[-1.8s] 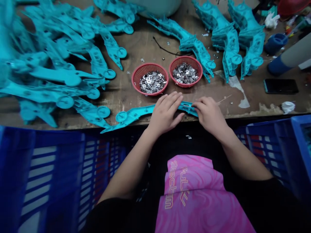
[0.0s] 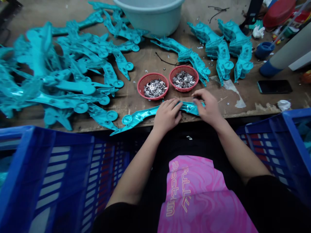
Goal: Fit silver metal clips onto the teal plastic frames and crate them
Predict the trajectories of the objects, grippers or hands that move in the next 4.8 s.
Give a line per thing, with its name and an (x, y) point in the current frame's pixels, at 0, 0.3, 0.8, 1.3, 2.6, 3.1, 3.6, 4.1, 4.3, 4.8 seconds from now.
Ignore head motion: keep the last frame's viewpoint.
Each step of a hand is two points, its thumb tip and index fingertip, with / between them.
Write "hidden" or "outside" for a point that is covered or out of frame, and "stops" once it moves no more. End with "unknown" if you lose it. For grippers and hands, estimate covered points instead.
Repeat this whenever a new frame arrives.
teal plastic frame: (167, 108) (167, 107) (133, 88) (145, 54) hidden (183, 47) stops
teal plastic frame: hidden hidden hidden hidden hidden (49, 78) (37, 53) (196, 94) (198, 94) (194, 76)
small screwdriver: (193, 99) (215, 94) (216, 99) stops
left hand: (180, 111)/(184, 102) (179, 110)/(183, 104) (171, 124)/(181, 115) (162, 114)/(166, 112) (156, 106)/(156, 104) (83, 98)/(74, 90) (128, 110)/(134, 97) unknown
right hand: (196, 97)/(193, 95) (213, 97)/(210, 93) (176, 105)/(172, 99) (174, 79)/(178, 81) unknown

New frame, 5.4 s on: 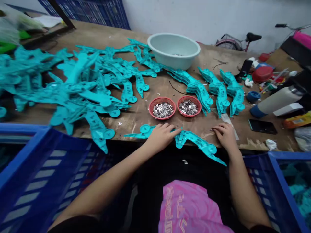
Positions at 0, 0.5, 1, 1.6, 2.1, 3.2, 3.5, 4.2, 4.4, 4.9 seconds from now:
teal plastic frame: (181, 137) (179, 132) (174, 130) (176, 130) (178, 129) (180, 129) (181, 130) (178, 131) stops
left hand: (172, 135)/(180, 129) (176, 137)/(183, 129) (177, 138)/(182, 129) (176, 133)/(179, 126) (174, 130)/(176, 123) (163, 110)/(163, 111) (163, 107)/(165, 107) (171, 110)/(171, 107) (175, 111)/(172, 108) (183, 118)/(178, 112)
right hand: (214, 129)/(212, 128) (200, 108)/(196, 106) (183, 107)/(181, 108) (197, 119)/(195, 117) (200, 127)/(196, 126) (206, 131)/(205, 119) (202, 131)/(199, 126) (187, 133)/(183, 132) (189, 120)/(183, 114) (183, 114)/(178, 115)

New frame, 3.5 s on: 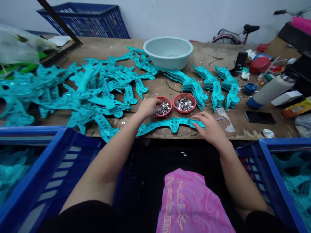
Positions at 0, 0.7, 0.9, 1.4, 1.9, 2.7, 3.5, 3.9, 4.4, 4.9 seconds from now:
small screwdriver: (219, 119) (219, 119) (219, 119) (219, 119) (219, 119) (219, 119) (208, 123) (206, 126) (187, 127) (187, 128)
left hand: (160, 106)/(162, 105) (166, 107)/(166, 105) (169, 108)/(167, 106) (174, 112)/(172, 108) (166, 111)/(163, 107) (172, 137)/(177, 128) (172, 137)/(176, 128) (172, 136)/(176, 125) (181, 135)/(183, 123) (180, 131)/(182, 122)
right hand: (194, 124)/(191, 119) (181, 127)/(177, 126) (181, 114)/(175, 109) (175, 109)/(171, 111) (165, 112)/(162, 110) (183, 125)/(182, 126) (209, 118)/(205, 116) (206, 122)/(204, 122) (189, 129)/(188, 129) (190, 130)/(190, 130)

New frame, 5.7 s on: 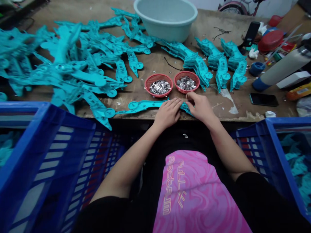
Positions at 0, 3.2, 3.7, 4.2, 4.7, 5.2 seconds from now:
nested pair of teal plastic frames: hidden (178, 105) (185, 106) (179, 112) (182, 107) (179, 108)
left hand: (180, 112)/(184, 103) (142, 117)/(133, 107) (153, 118)/(153, 107) (150, 123)/(133, 116) (130, 121)/(111, 113) (169, 111)/(172, 102)

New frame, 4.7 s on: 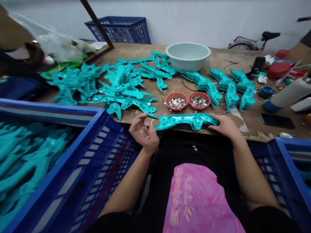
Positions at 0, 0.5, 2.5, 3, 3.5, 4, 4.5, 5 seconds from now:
nested pair of teal plastic frames: (193, 120) (191, 121) (185, 118) (184, 119) stops
left hand: (155, 125)/(145, 117) (182, 123)/(185, 116) (181, 93)/(178, 98) (196, 115)/(199, 112) (196, 115)/(199, 111) (195, 116)/(198, 108) (195, 114)/(198, 112) (194, 113)/(195, 114)
right hand: (210, 126)/(210, 114) (207, 103)/(203, 98) (205, 113)/(202, 110) (206, 114)/(202, 115) (205, 114)/(202, 115) (201, 113)/(198, 112) (198, 112)/(195, 113) (196, 111)/(194, 111)

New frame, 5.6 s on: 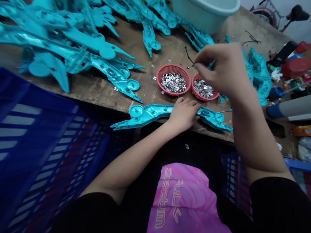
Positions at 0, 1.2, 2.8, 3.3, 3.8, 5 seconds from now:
nested pair of teal plastic frames: (177, 112) (169, 110) (172, 111) (176, 111) (168, 109) (168, 112)
small screwdriver: (226, 111) (226, 111) (228, 113) (216, 114) hidden hidden
left hand: (198, 115)/(201, 107) (187, 113)/(190, 108) (194, 116)/(194, 106) (194, 117)/(194, 105) (192, 114)/(196, 109) (192, 115)/(194, 109)
right hand: (197, 67)/(193, 69) (201, 99)/(199, 98) (229, 109)/(224, 105) (219, 115)/(215, 114) (202, 112)/(197, 113) (207, 106)/(209, 108)

